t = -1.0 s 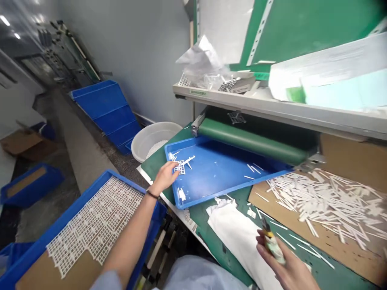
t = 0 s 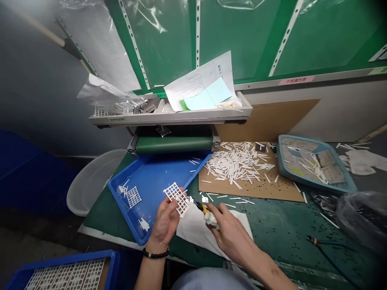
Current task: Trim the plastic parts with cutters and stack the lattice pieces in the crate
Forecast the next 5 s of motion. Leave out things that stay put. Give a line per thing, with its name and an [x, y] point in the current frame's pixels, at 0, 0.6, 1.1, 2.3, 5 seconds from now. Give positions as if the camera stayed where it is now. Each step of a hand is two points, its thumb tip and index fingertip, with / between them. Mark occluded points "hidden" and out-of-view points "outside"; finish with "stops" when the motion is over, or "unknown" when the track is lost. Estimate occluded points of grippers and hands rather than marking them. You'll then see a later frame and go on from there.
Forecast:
yellow-handled cutters wrapped in tape: [207, 214] [205, 219] [208, 219] [217, 216] [240, 229]
white plastic lattice piece: [177, 198] [187, 205] [189, 205] [195, 218] hidden
white plastic lattice piece: [134, 197] [134, 197] [134, 197] [134, 197] [147, 191]
left hand: [177, 198]/[180, 191] [198, 218]/[181, 193] [201, 217]/[186, 193] [197, 216]/[196, 208] [148, 195]/[147, 193]
right hand: [215, 224]/[206, 205] [211, 228]/[202, 207] [211, 226]/[205, 209] [217, 223]/[217, 220] [230, 235]/[227, 229]

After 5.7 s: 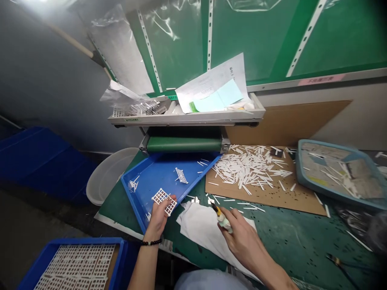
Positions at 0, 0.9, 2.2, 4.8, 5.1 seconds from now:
yellow-handled cutters wrapped in tape: [221, 217] [208, 229] [217, 220] hidden [220, 223]
white plastic lattice piece: [164, 201] [191, 217] [205, 211] hidden hidden
left hand: [170, 199]/[170, 194] [202, 235]/[194, 207] [216, 220]/[204, 201] outside [169, 186]/[168, 185]
right hand: [226, 224]/[218, 210] [221, 242]/[207, 215] [227, 230]/[222, 222] unknown

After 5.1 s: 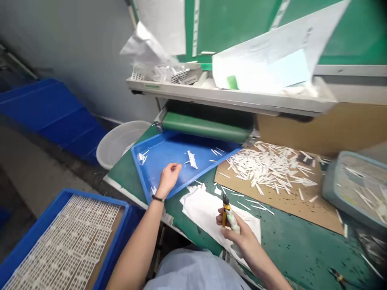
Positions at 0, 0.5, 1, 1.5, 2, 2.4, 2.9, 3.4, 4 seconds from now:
yellow-handled cutters wrapped in tape: [229, 214] [252, 226] [224, 211] [206, 204] [209, 208] [210, 210] [216, 211] [218, 208] [224, 204]
white plastic lattice piece: [192, 160] [191, 157] [176, 175] [188, 188] [198, 194] [199, 196] [205, 198] [208, 194] [212, 193]
left hand: [180, 167]/[178, 166] [189, 163]/[189, 152] [179, 173]/[188, 167] [191, 184]/[197, 176] [198, 188]/[204, 181] [201, 193]/[206, 183] [206, 196]/[208, 185] [217, 207]/[210, 188] [220, 204]/[213, 189]
right hand: [220, 224]/[218, 213] [247, 231]/[242, 213] [229, 222]/[222, 201] [213, 218]/[207, 194] [213, 219]/[208, 195] [213, 221]/[208, 199] [220, 222]/[215, 210] [223, 219]/[220, 209] [232, 216]/[230, 209]

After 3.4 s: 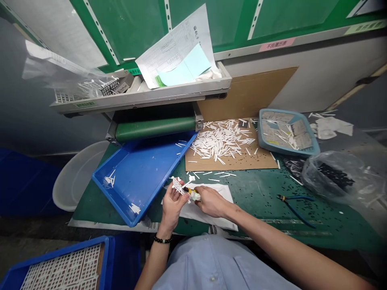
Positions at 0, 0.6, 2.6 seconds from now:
yellow-handled cutters wrapped in tape: [193, 193] [199, 188] hidden
left hand: [188, 194]/[179, 180] [192, 189]/[186, 179] outside
right hand: [198, 201]/[195, 194] [207, 194]/[205, 189] unknown

